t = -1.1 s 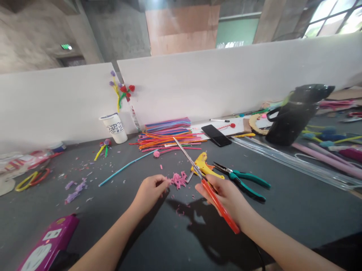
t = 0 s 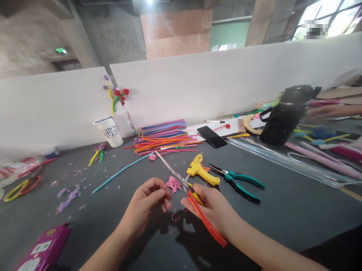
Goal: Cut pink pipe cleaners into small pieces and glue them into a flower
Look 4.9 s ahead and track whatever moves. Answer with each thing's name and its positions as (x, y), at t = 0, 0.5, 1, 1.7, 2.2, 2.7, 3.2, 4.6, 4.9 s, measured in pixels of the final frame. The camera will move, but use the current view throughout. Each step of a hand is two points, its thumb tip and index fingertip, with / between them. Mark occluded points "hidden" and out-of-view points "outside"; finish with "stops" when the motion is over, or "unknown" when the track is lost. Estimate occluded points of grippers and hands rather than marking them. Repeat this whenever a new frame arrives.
scissors with red and yellow handles: (187, 187) (185, 194) (184, 205) (184, 203) (183, 205) (183, 205) (183, 205) (182, 192) (180, 190)
small pink pipe cleaner piece: (166, 188) (158, 185) (148, 183) (144, 184) (145, 184) (144, 184) (144, 184) hidden hidden
left hand: (167, 189)/(166, 192) (160, 189)/(156, 190) (151, 186)/(149, 187) (147, 188)/(144, 187) (148, 188)/(148, 186) (148, 189)/(146, 185) (148, 187)/(146, 185) (176, 214)/(177, 214) (173, 209)/(175, 209)
right hand: (182, 200)/(200, 205) (181, 209)/(200, 211) (181, 225)/(192, 217) (179, 222)/(190, 210) (179, 222)/(190, 212) (179, 222)/(191, 215) (180, 221)/(194, 218) (183, 212)/(184, 210) (175, 207)/(185, 209)

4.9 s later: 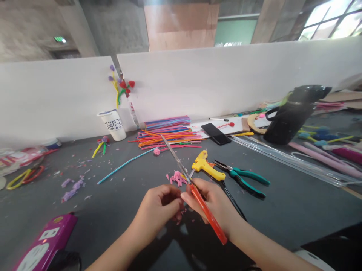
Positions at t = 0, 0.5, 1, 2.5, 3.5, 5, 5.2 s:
scissors with red and yellow handles: (189, 182) (195, 196) (193, 195) (191, 196) (189, 183) (191, 198) (191, 198)
small pink pipe cleaner piece: hidden (159, 176) (159, 175) (155, 175) (186, 208) (157, 173) (157, 173)
left hand: (182, 200)/(184, 200) (164, 178)/(163, 181) (163, 178)/(163, 179) (163, 177)/(161, 180) (190, 211)/(191, 215) (162, 177)/(163, 180) (162, 177)/(162, 181)
right hand: (184, 198)/(195, 201) (190, 215)/(200, 207) (189, 212)/(200, 204) (188, 210)/(200, 205) (188, 203)/(190, 204) (189, 214)/(197, 208) (187, 215)/(197, 208)

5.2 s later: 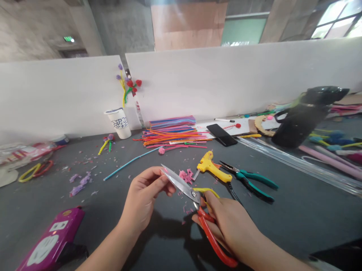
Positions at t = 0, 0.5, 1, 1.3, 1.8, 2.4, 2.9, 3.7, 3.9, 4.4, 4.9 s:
scissors with red and yellow handles: (196, 198) (197, 198) (204, 179) (197, 179) (194, 183) (195, 183) (199, 178) (198, 181) (200, 187) (197, 197) (196, 196)
small pink pipe cleaner piece: (163, 172) (163, 172) (189, 196) (192, 207) (191, 208) (193, 207) (192, 203) (190, 200) (173, 176) (165, 171) (164, 170)
left hand: (168, 176)/(169, 179) (167, 176)/(168, 178) (191, 198)/(191, 202) (195, 209)/(193, 214) (190, 208)/(192, 212) (196, 204)/(197, 214) (196, 205)/(198, 212) (192, 204)/(192, 203) (175, 180)/(174, 183) (167, 177)/(168, 177) (166, 175)/(166, 177)
right hand: (193, 215)/(202, 208) (193, 217)/(206, 213) (195, 194)/(195, 195) (191, 196)/(195, 201) (191, 203)/(196, 204) (192, 204)/(194, 205) (191, 194)/(192, 197) (190, 197)/(199, 198) (193, 208)/(208, 202) (192, 214)/(203, 208) (194, 209)/(202, 205)

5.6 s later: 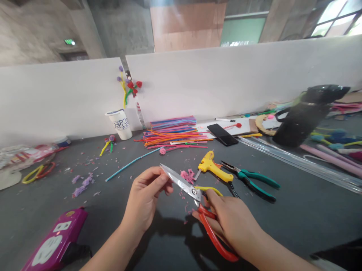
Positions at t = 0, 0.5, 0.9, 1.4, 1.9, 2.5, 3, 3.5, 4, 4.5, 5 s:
scissors with red and yellow handles: (197, 196) (206, 184) (206, 187) (206, 192) (209, 215) (249, 192) (228, 169) (235, 159) stops
small pink pipe cleaner piece: (165, 172) (168, 172) (174, 175) hidden hidden hidden hidden hidden hidden hidden hidden
left hand: (167, 174)/(167, 176) (169, 175)/(170, 180) (172, 174)/(175, 182) (161, 173)/(167, 183) (200, 258)/(206, 217) (160, 230)/(161, 210) (208, 208)/(213, 194) (227, 185)/(224, 171) (230, 231)/(210, 192) (233, 206)/(210, 179) (159, 215)/(152, 190)
right hand: (193, 212)/(206, 209) (203, 194)/(218, 202) unknown

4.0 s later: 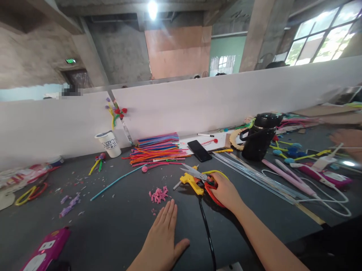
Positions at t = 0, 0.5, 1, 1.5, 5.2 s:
scissors with red and yellow handles: (204, 178) (205, 177) (205, 176) (206, 177) (111, 201)
left hand: (187, 243)/(179, 208) (192, 221)/(180, 196) (134, 232)/(130, 208) (126, 220)/(127, 200) unknown

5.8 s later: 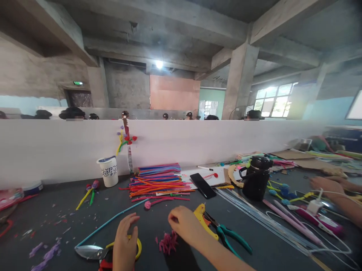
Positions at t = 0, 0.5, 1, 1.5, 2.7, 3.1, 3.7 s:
long pink pipe cleaner: hidden hidden (187, 210) (187, 215) (186, 216) (157, 192) (144, 192)
left hand: (139, 222)/(141, 216) (139, 227)/(146, 219) (147, 228)/(151, 219) (149, 228)/(151, 233) unknown
right hand: (167, 219)/(168, 217) (147, 189)/(147, 183) (162, 221)/(158, 225) (168, 218)/(163, 221) (159, 231)/(157, 233) (189, 191)/(187, 190) (195, 185)/(184, 194)

